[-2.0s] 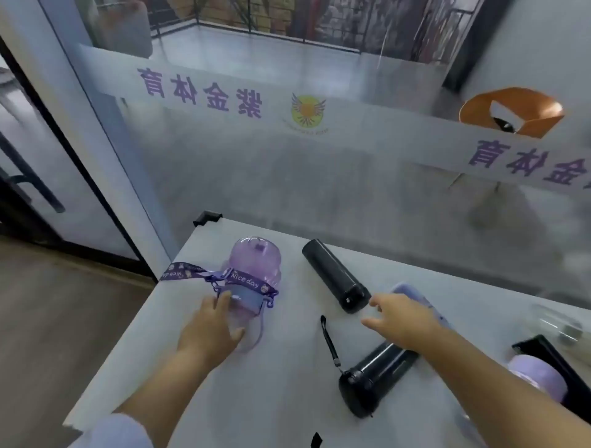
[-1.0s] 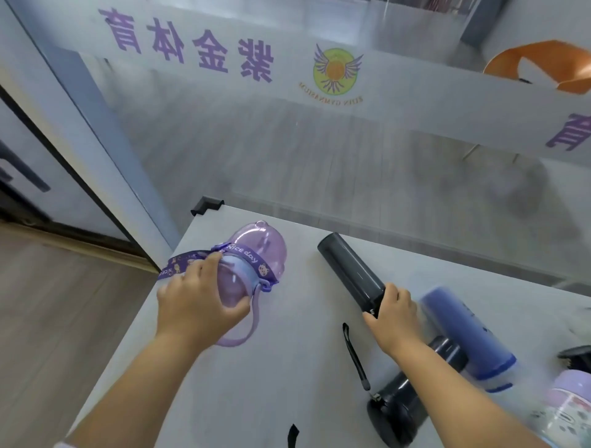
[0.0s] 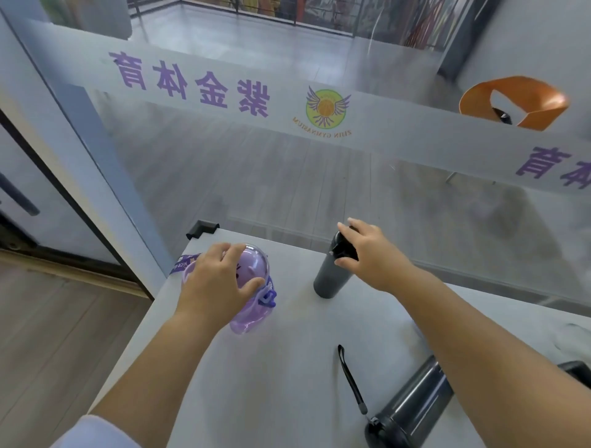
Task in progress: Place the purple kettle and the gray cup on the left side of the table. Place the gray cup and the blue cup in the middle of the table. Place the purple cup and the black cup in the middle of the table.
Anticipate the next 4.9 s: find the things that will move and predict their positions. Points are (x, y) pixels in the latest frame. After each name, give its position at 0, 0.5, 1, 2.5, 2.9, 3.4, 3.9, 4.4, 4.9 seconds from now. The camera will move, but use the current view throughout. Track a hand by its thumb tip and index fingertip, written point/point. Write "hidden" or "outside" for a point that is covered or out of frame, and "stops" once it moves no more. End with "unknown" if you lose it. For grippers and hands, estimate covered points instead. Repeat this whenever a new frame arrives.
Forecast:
purple kettle bottle with strap: (248, 286) (249, 287) (234, 283) stops
dark gray tumbler with wrist strap: (412, 406) (412, 406) (412, 406) (396, 367) (402, 367) (403, 370) (402, 370) (392, 368) (392, 368)
light blue cup with blue-striped lid: (463, 349) (463, 349) (463, 349) (490, 348) (486, 344) (482, 349) (480, 344) stops
black thermos: (577, 371) (577, 371) (577, 371) (577, 371) (577, 371) (577, 371) (577, 371) (577, 371) (579, 415)
left hand: (262, 277)/(245, 243) (261, 280)/(246, 253) (348, 357)/(335, 342) (436, 400)/(411, 338) (451, 391)/(427, 340) (466, 393)/(427, 332) (467, 383)/(429, 340) outside outside
right hand: (336, 257)/(339, 219) (335, 257)/(338, 219) (440, 332)/(441, 312) (508, 366)/(532, 330) (500, 339)/(505, 305) (497, 359)/(489, 307) (552, 366)/(546, 325) outside outside

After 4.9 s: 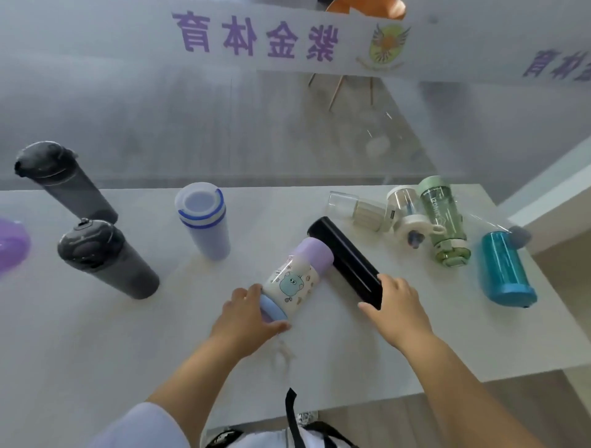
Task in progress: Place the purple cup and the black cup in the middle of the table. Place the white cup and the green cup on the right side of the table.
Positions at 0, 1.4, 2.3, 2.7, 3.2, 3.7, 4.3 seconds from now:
purple and white cartoon bottle: (294, 282) (281, 274) (278, 275) stops
black thermos: (348, 260) (360, 230) (352, 233) (349, 227) stops
left hand: (290, 323)/(263, 286) (299, 278)/(291, 236) (298, 278)/(283, 236) (348, 278)/(331, 255) (389, 319)/(375, 300) (416, 260)/(407, 238) (384, 226)/(394, 191)
right hand: (360, 299)/(379, 273) (371, 218)/(383, 191) (357, 223)/(358, 186) (418, 243)/(418, 226) (476, 322)/(477, 302) (480, 264)/(483, 251) (436, 228)/(434, 221)

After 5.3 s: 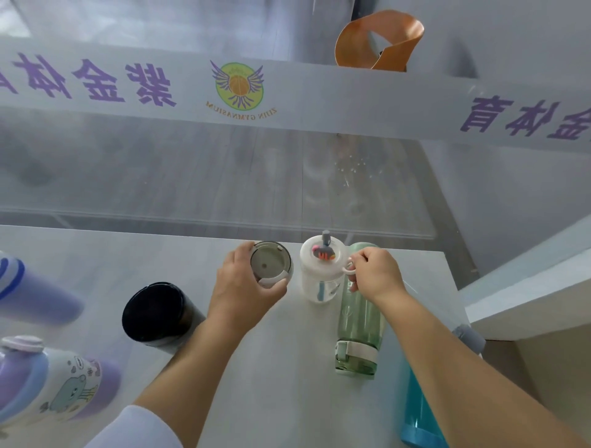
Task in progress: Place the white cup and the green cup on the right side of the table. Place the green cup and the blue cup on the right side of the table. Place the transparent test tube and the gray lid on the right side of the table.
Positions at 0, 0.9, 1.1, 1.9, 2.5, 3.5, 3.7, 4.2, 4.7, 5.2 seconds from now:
clear cup with gray-green sleeve and lid: (271, 264) (270, 274) (261, 283) stops
green translucent bottle: (359, 319) (359, 319) (359, 319) (367, 305) (366, 309) (369, 365) (369, 365) (365, 391) stops
teal bottle: (422, 406) (422, 406) (422, 406) (431, 391) (430, 389) (445, 386) (440, 389) (434, 390) (437, 382) (437, 382)
left hand: (286, 278)/(260, 243) (289, 287)/(273, 270) (304, 308)/(288, 292) (384, 363)/(345, 322) (376, 368)/(346, 337) (415, 361)/(386, 292) (413, 364)/(388, 296) (415, 412)/(384, 347) (434, 367)/(386, 311) (462, 320)/(443, 286)
right hand: (358, 256)/(352, 271) (382, 278)/(388, 278) (397, 314)/(407, 316) (418, 419)/(452, 408) (431, 426)/(455, 421) (474, 407)/(485, 367) (464, 413)/(463, 363) (450, 432)/(438, 361) (469, 378)/(462, 337) (476, 354)/(482, 334)

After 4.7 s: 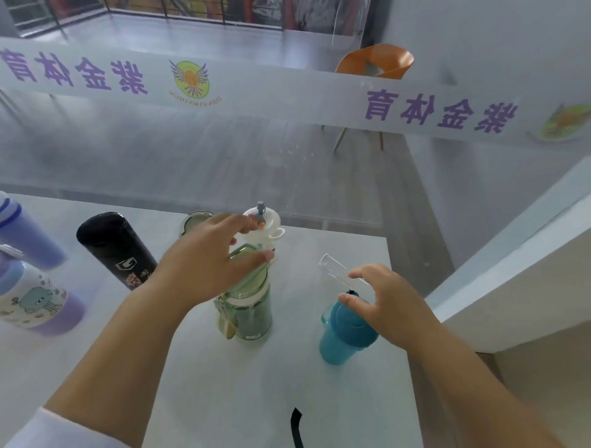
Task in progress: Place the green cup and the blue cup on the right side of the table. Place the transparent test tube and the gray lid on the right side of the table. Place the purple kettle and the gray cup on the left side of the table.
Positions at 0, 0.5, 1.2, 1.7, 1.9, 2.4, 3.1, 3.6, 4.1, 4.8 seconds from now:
clear tube bottle with gray lid: (340, 272) (358, 282) (361, 256) (364, 249) (365, 247) (363, 237) (363, 237) hidden hidden hidden
left hand: (273, 253)/(260, 227) (333, 249)/(330, 229) (322, 251)/(316, 233) (319, 243)/(314, 224) (320, 241)/(315, 223) (303, 222)/(298, 205) (36, 260)/(29, 238) outside outside outside
right hand: (337, 295)/(344, 271) (380, 306)/(392, 293) (373, 268)/(389, 246) (367, 241)/(367, 210) (365, 241)/(367, 207) (358, 212)/(366, 180) (153, 223)/(161, 188) outside outside outside

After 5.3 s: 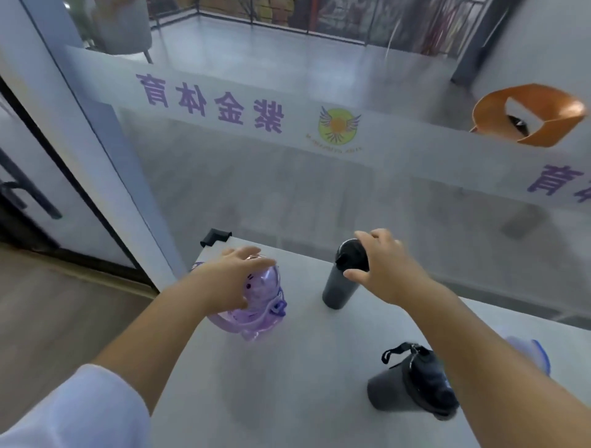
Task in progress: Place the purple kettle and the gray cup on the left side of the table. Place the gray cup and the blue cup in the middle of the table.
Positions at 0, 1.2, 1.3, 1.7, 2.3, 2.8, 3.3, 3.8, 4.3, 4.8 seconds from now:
purple kettle bottle with strap: (260, 297) (250, 237) (250, 238) (251, 239) (238, 237) stops
dark gray tumbler: (344, 275) (303, 248) (302, 245) (300, 247) (300, 240) stops
dark gray tumbler with wrist strap: (411, 385) (411, 385) (411, 385) (411, 385) (411, 385) (411, 385) (417, 388) (390, 338) (364, 287) (357, 267)
light blue cup with blue-striped lid: (528, 355) (528, 355) (528, 355) (528, 355) (528, 355) (528, 355) (528, 355) (484, 361) (440, 317) (417, 284)
left hand: (244, 296)/(275, 261) (245, 229)/(252, 195) (245, 230)/(250, 195) (246, 231)/(248, 196) (258, 212)/(252, 194) (367, 312)/(364, 289) (447, 423)/(465, 361) (408, 353)/(426, 310) (376, 289)/(389, 254) (368, 265)/(379, 229)
right hand: (345, 269)/(355, 230) (298, 240)/(301, 207) (295, 237)/(299, 205) (292, 239)/(298, 207) (318, 222)/(325, 195) (435, 320)/(443, 287) (515, 393)/(527, 361) (503, 365)/(510, 316) (456, 318)/(456, 276) (427, 279)/(428, 248)

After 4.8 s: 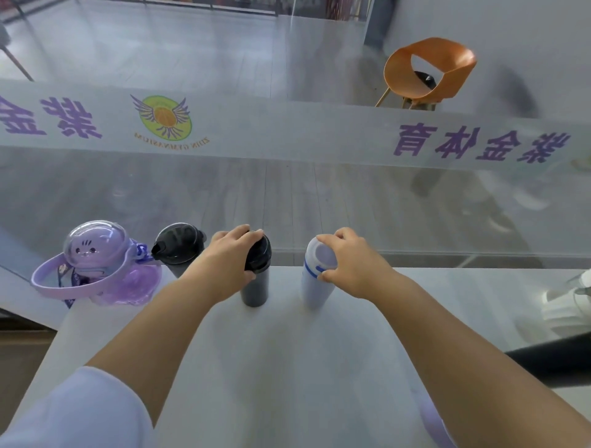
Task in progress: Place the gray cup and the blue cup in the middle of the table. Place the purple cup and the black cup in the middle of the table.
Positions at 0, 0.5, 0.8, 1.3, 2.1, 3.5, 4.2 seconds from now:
purple and white cartoon bottle: (436, 418) (436, 418) (436, 418) (436, 418) (436, 418) (491, 395) (422, 295)
black thermos: (556, 360) (556, 360) (556, 360) (556, 360) (556, 360) (558, 363) (489, 301)
left hand: (253, 270)/(261, 227) (250, 267)/(256, 223) (250, 269)/(254, 226) (259, 269)/(254, 222) (385, 383)/(384, 348) (519, 393)/(506, 344) (440, 281)/(436, 255)
right hand: (319, 269)/(317, 234) (318, 268)/(316, 232) (315, 266)/(315, 232) (315, 261)/(325, 221) (524, 402)/(528, 350) (582, 360)/(578, 321) (504, 290)/(504, 258)

